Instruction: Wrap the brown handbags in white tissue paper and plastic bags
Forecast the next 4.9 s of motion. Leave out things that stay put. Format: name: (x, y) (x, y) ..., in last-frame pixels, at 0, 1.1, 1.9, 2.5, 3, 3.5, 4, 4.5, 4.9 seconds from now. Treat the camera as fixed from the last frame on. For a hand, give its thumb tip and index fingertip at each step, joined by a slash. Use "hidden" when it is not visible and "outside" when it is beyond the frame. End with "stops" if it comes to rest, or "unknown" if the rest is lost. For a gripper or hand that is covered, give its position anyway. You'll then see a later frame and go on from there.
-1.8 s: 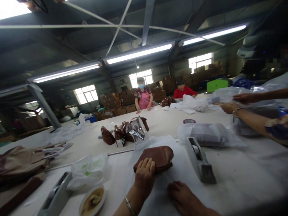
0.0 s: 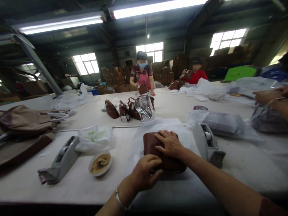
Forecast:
brown leather handbag: (163, 152) (163, 154) (162, 154) (162, 154) (162, 154) (162, 146) (161, 144) (160, 141) (156, 148)
white tissue paper sheet: (163, 168) (163, 168) (163, 168) (163, 168) (163, 168) (163, 168) (163, 168) (155, 121) (164, 132)
left hand: (160, 169)/(164, 161) (156, 182)/(153, 180) (159, 180)/(155, 178) (152, 177)/(153, 176) (149, 178)/(152, 178) (158, 141)/(156, 132) unknown
right hand: (157, 147)/(156, 135) (158, 144)/(157, 134) (150, 138)/(153, 134) (150, 140)/(152, 133) (150, 141)/(152, 133) (156, 141)/(151, 136) (161, 121)/(157, 114) (158, 115)/(158, 116) (158, 146)/(159, 150)

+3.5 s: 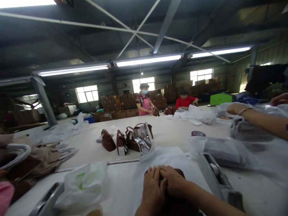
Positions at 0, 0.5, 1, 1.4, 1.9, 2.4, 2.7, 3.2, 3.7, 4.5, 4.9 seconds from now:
brown leather handbag: (169, 189) (167, 184) (166, 180) (162, 193) (167, 204) (170, 206) (170, 213) (160, 208) (159, 208) (173, 200) (174, 199)
white tissue paper sheet: (162, 163) (162, 163) (162, 161) (170, 169) (173, 176) (167, 184) (165, 188) (157, 190) (157, 191) (172, 189) (175, 188)
right hand: (160, 181)/(155, 174) (163, 151)/(158, 143) (159, 146)/(159, 146) (165, 190)/(166, 195) (169, 209)/(170, 211) (190, 201)/(185, 204) (196, 209)/(189, 211) outside/(168, 196) (172, 212)/(162, 195) (186, 159)/(188, 155) (197, 165)/(193, 161)

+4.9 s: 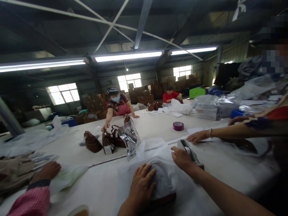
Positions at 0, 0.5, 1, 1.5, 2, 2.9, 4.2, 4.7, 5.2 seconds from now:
brown leather handbag: (155, 183) (156, 189) (153, 190) (155, 191) (153, 189) (153, 189) (153, 194) (154, 193) (153, 191)
white tissue paper sheet: (157, 174) (153, 178) (150, 178) (151, 180) (149, 177) (150, 178) (154, 195) (154, 196) (154, 211)
left hand: (153, 184)/(156, 170) (158, 184)/(158, 170) (141, 176)/(144, 173) (154, 190)/(147, 168) (152, 190)/(147, 168) (153, 194)/(147, 172) outside outside outside
right hand: (174, 151)/(172, 148) (156, 158)/(153, 154) (150, 183)/(145, 168) (153, 176)/(149, 161) (145, 174)/(142, 163) (152, 174)/(149, 160) (148, 189)/(144, 172) stops

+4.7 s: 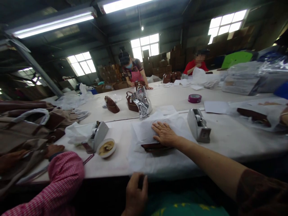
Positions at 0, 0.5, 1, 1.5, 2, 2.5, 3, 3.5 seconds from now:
brown leather handbag: (158, 140) (157, 138) (157, 139) (159, 139) (161, 139) (155, 138) (158, 134) (159, 134)
white tissue paper sheet: (158, 141) (156, 148) (156, 150) (158, 149) (160, 145) (157, 139) (158, 134) (160, 131)
left hand: (146, 177)/(145, 179) (135, 185)/(136, 186) (135, 179)/(136, 179) (133, 165)/(134, 167) (137, 141)/(138, 142) (152, 145)/(152, 133) (153, 139)/(153, 130) (152, 140)/(150, 132)

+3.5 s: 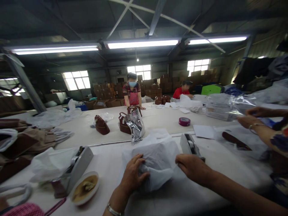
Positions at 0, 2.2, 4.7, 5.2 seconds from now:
brown leather handbag: (155, 165) (148, 169) stops
white tissue paper sheet: (157, 162) (150, 164) stops
left hand: (147, 175)/(145, 162) (140, 166)/(137, 170) unknown

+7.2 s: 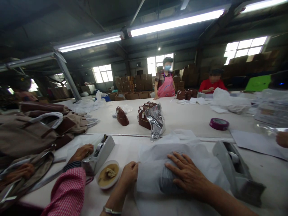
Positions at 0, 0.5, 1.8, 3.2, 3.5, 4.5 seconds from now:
brown leather handbag: (176, 174) (175, 174) (174, 172) (178, 165) (177, 167) (179, 170)
white tissue paper sheet: (175, 171) (173, 170) (172, 170) (176, 159) (176, 160) (181, 166)
right hand: (174, 182)/(166, 165) (174, 184)/(166, 164) (168, 161)/(166, 154) (174, 157)/(171, 145) (188, 147)/(186, 143) (179, 171)/(174, 156)

